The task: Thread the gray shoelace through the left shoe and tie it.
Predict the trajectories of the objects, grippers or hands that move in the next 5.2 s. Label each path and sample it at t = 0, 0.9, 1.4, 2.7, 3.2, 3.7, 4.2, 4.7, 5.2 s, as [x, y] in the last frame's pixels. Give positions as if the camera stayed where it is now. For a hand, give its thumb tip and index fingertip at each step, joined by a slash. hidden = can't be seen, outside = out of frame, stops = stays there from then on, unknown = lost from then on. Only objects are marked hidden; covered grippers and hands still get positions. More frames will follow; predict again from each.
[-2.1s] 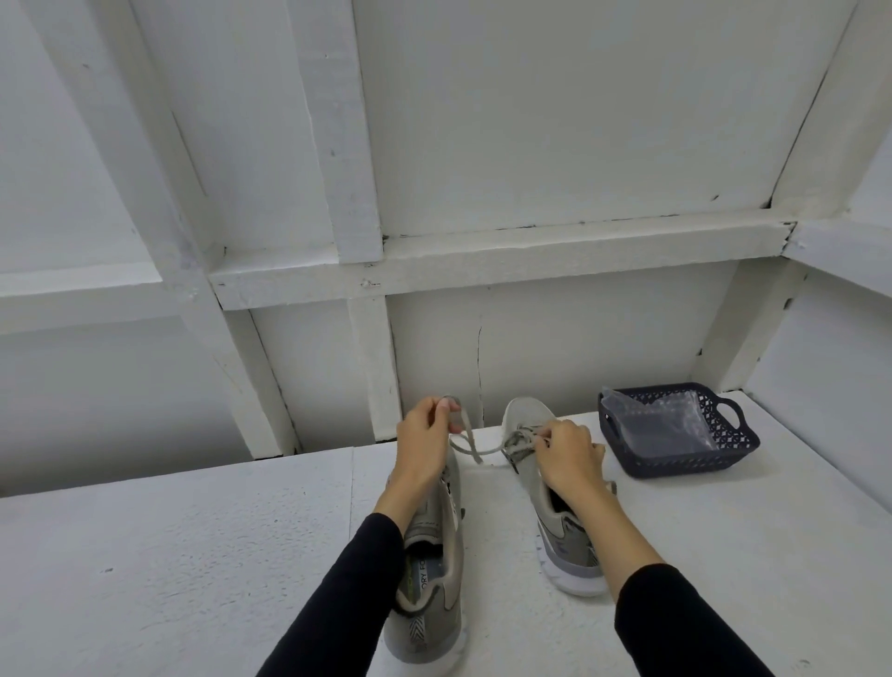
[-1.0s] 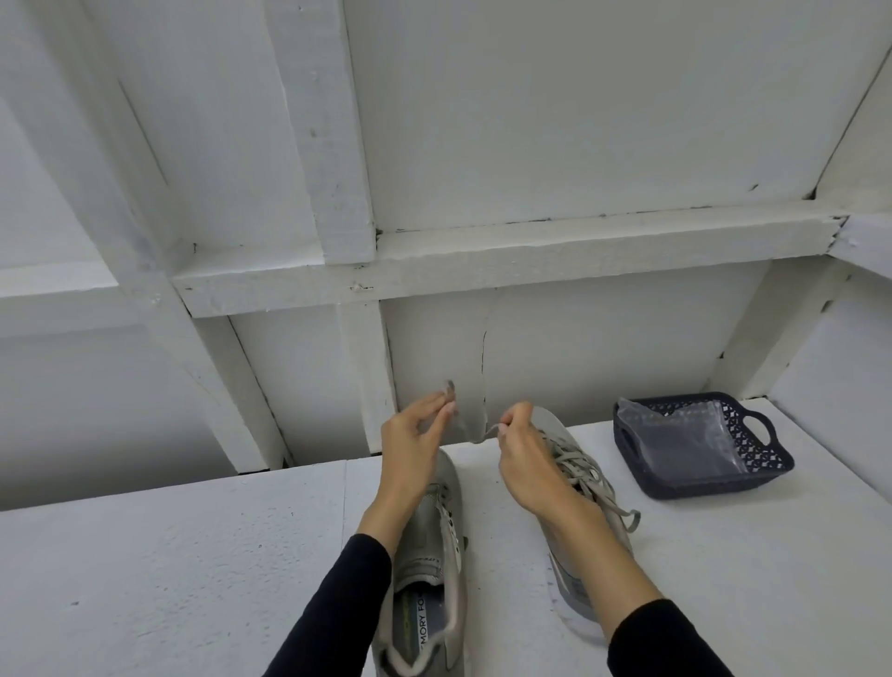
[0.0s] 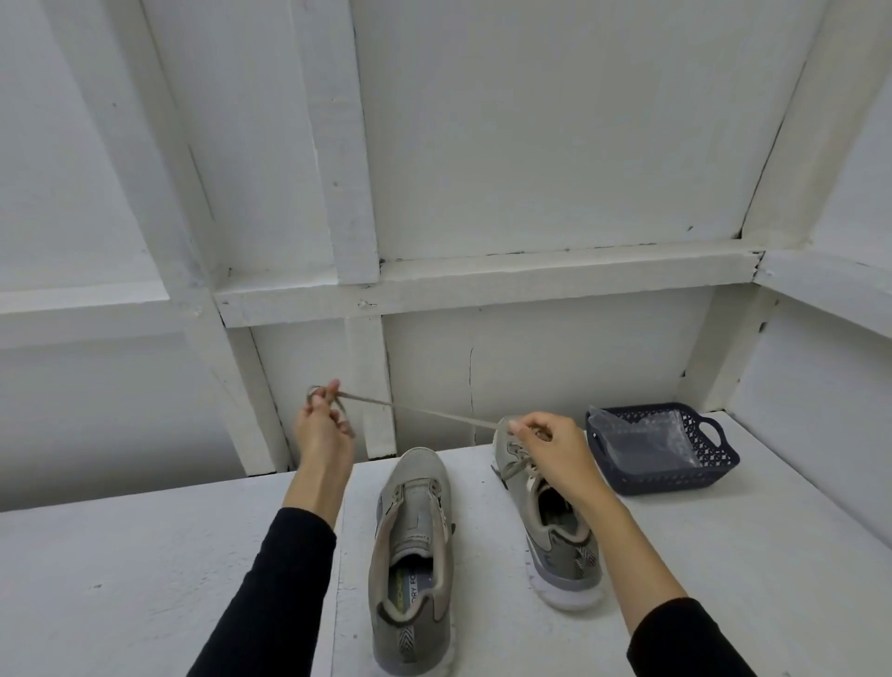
gray shoelace: [425, 412] [452, 421] [444, 426] [453, 421] [441, 373] [439, 405] [450, 415] [460, 433] [453, 452]
left hand: [320, 395]/[331, 387] [381, 402]/[392, 407] [324, 419]/[338, 423] [435, 408]/[441, 433] [332, 398]/[344, 393] [323, 406]/[339, 398] [329, 403]/[342, 398] [333, 399]/[350, 397] [443, 389]/[445, 411]
right hand: [512, 419]/[509, 434] [523, 434]/[525, 433] [575, 419]/[584, 409] [469, 415]/[464, 437] [541, 360]/[538, 372] [530, 384]/[534, 407] [579, 398]/[609, 377] [592, 439]/[615, 397] [482, 417]/[472, 404]

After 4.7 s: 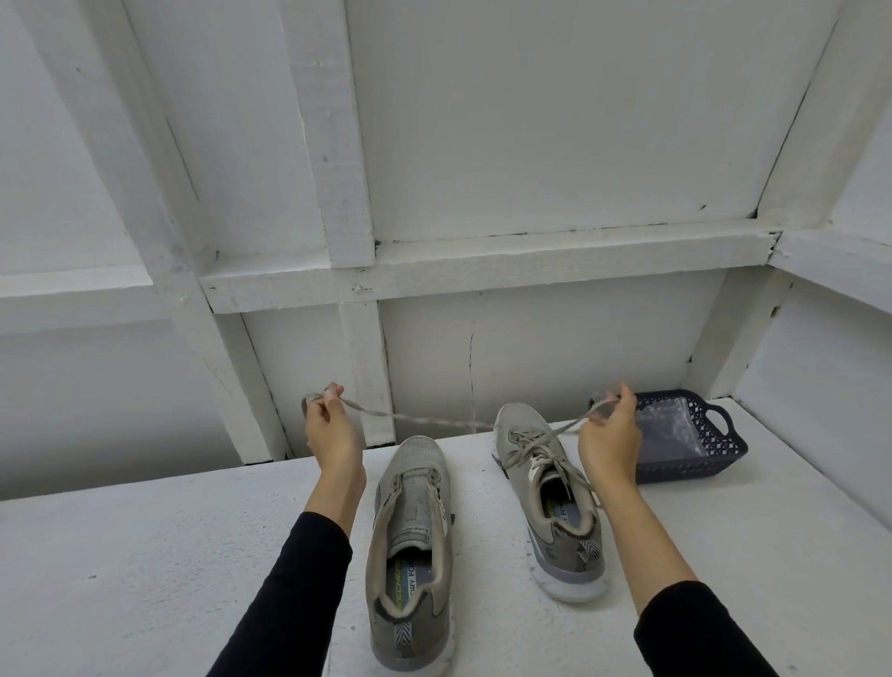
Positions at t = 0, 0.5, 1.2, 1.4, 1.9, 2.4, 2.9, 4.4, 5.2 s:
gray shoelace: [460, 423] [452, 443] [455, 377] [442, 387] [469, 400] [455, 416] [447, 423] [493, 361] [436, 406]
left hand: [328, 388]/[346, 386] [441, 378]/[444, 401] [410, 359]/[433, 370] [373, 363]/[380, 365] [444, 387]/[454, 409] [416, 376]/[420, 373] [379, 369]/[406, 378] [416, 379]/[427, 399] [411, 398]/[411, 370]
right hand: [596, 429]/[620, 385] [482, 406]/[472, 393] [472, 392]/[471, 409] [488, 402]/[491, 415] [496, 404]/[501, 425] [499, 398]/[502, 426] [498, 433]/[515, 449] [578, 347]/[573, 354] [468, 435]/[456, 426]

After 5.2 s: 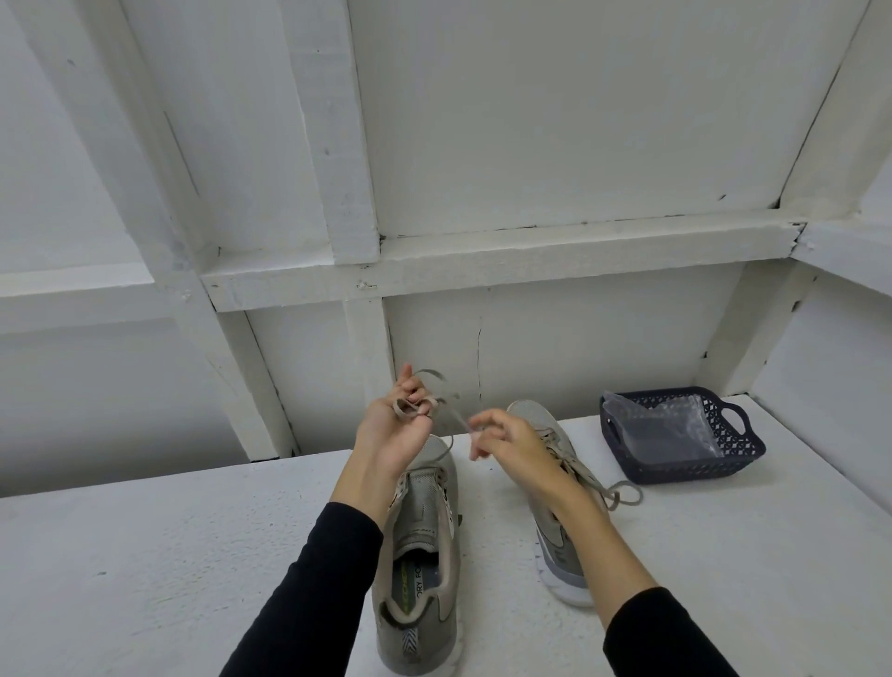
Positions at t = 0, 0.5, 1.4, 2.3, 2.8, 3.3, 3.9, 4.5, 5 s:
gray shoelace: [443, 406] [446, 470] [468, 428] [477, 423] [466, 451] [461, 462] [463, 476] [451, 487] [443, 494]
left hand: [418, 398]/[418, 369] [407, 436]/[433, 420] [462, 432]/[467, 426] [388, 426]/[403, 427] [433, 447]/[446, 429] [444, 452]/[434, 436] [412, 477]/[421, 463] [435, 495]/[425, 477] [434, 500]/[405, 471]
right hand: [475, 436]/[463, 427] [524, 438]/[520, 420] [480, 418]/[483, 418] [595, 394]/[602, 383] [486, 427]/[488, 415] [457, 454]/[459, 462] [450, 477]/[445, 481] [460, 485]/[452, 485] [485, 531]/[461, 509]

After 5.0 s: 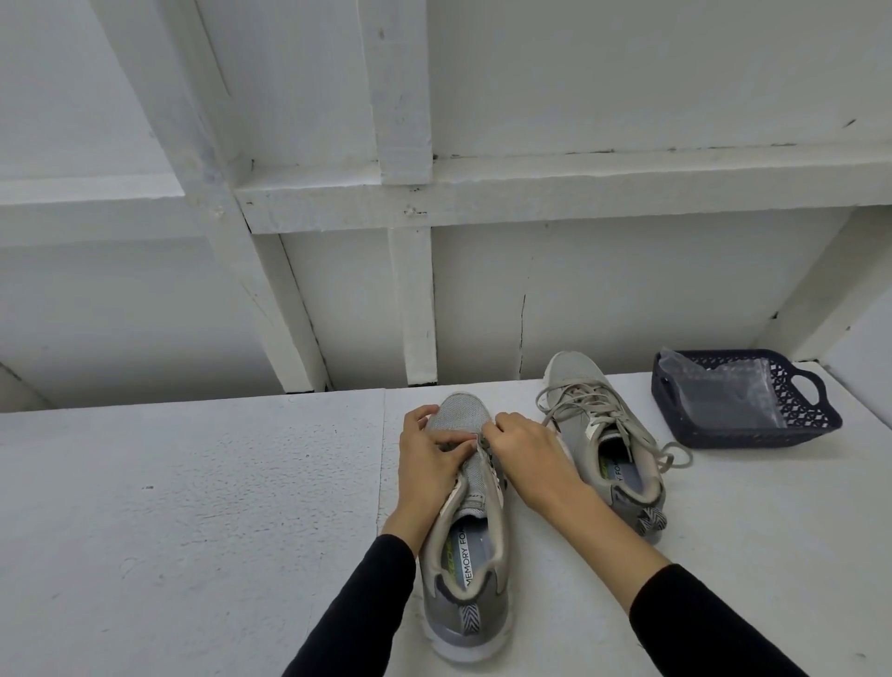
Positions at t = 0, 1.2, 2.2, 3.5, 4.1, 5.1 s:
gray shoelace: [482, 441] [480, 411] [448, 438] [468, 436] [454, 438] [433, 434]
left hand: [473, 447]/[443, 415] [454, 430]/[445, 418] [429, 449]/[431, 447] [427, 424]/[423, 431] [417, 428]/[417, 430] [377, 406]/[393, 417]
right hand: [524, 481]/[502, 458] [488, 362]/[480, 370] [454, 438]/[451, 446] [463, 451]/[482, 461] [464, 452]/[483, 465] [467, 453]/[488, 467]

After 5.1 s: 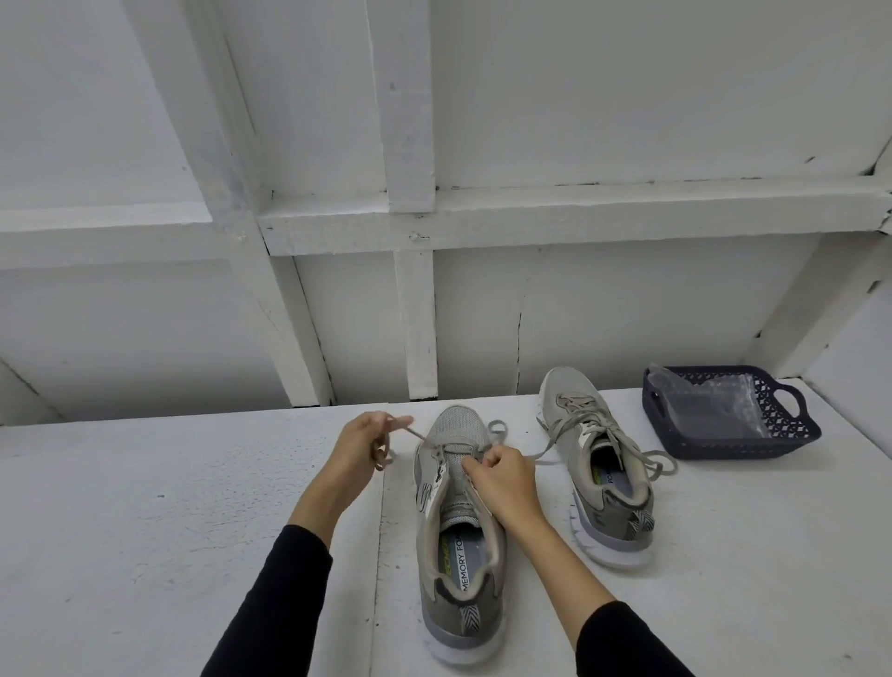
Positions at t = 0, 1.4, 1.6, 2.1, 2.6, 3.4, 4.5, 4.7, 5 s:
gray shoelace: [435, 442] [458, 446] [454, 447] [479, 444] [463, 445] [513, 422] [487, 414] [487, 407] [482, 431]
left hand: [382, 415]/[396, 426] [374, 431]/[375, 380] [372, 428]/[381, 374] [412, 396]/[423, 388] [452, 405]/[464, 390] [501, 407]/[500, 433] [447, 386]/[447, 416] [441, 377]/[435, 412] [444, 392]/[452, 414]
right hand: [467, 460]/[486, 473] [519, 460]/[537, 465] [502, 439]/[514, 440] [539, 359]/[533, 375] [505, 403]/[483, 388] [539, 408]/[537, 409] [523, 400]/[515, 425] [556, 397]/[537, 415] [526, 434]/[526, 415]

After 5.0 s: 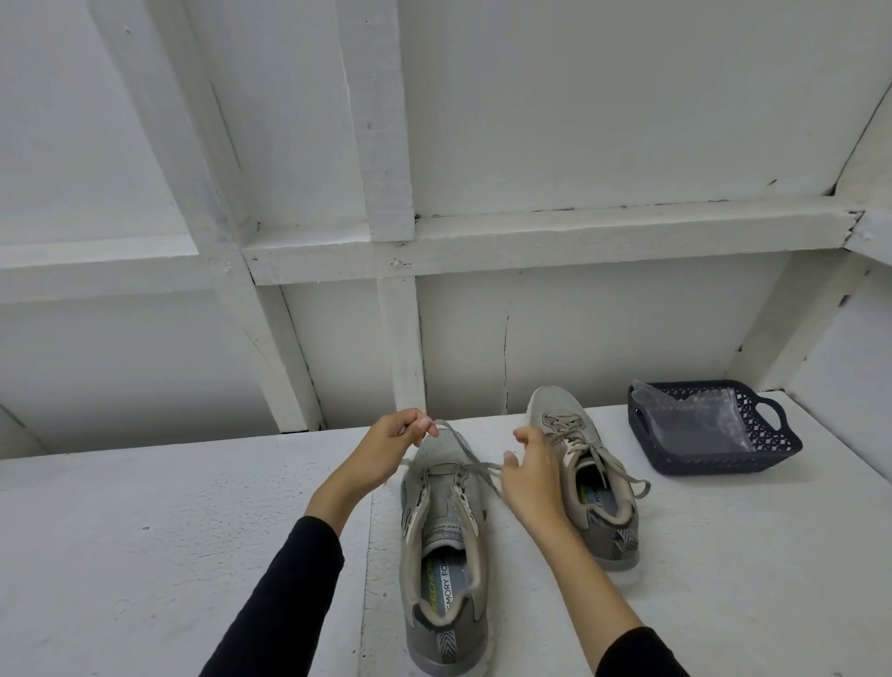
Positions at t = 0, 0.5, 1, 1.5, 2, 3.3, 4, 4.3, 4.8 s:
gray shoelace: [467, 454] [470, 454] [432, 443] [432, 443] [465, 435] [460, 420] [463, 436] [458, 443] [467, 438]
left hand: [428, 416]/[436, 437] [418, 401]/[438, 413] [400, 425]/[383, 414] [392, 417]/[383, 406] [446, 420]/[456, 410] [447, 431]/[460, 435] [458, 431]/[466, 438] [455, 420]/[465, 426] [455, 432]/[461, 448]
right hand: [512, 455]/[511, 436] [486, 437]/[477, 450] [467, 445]/[457, 451] [449, 452]/[446, 452] [485, 424]/[489, 432] [479, 421]/[482, 419] [469, 442]/[496, 441] [461, 451]/[486, 450] [478, 426]/[479, 415]

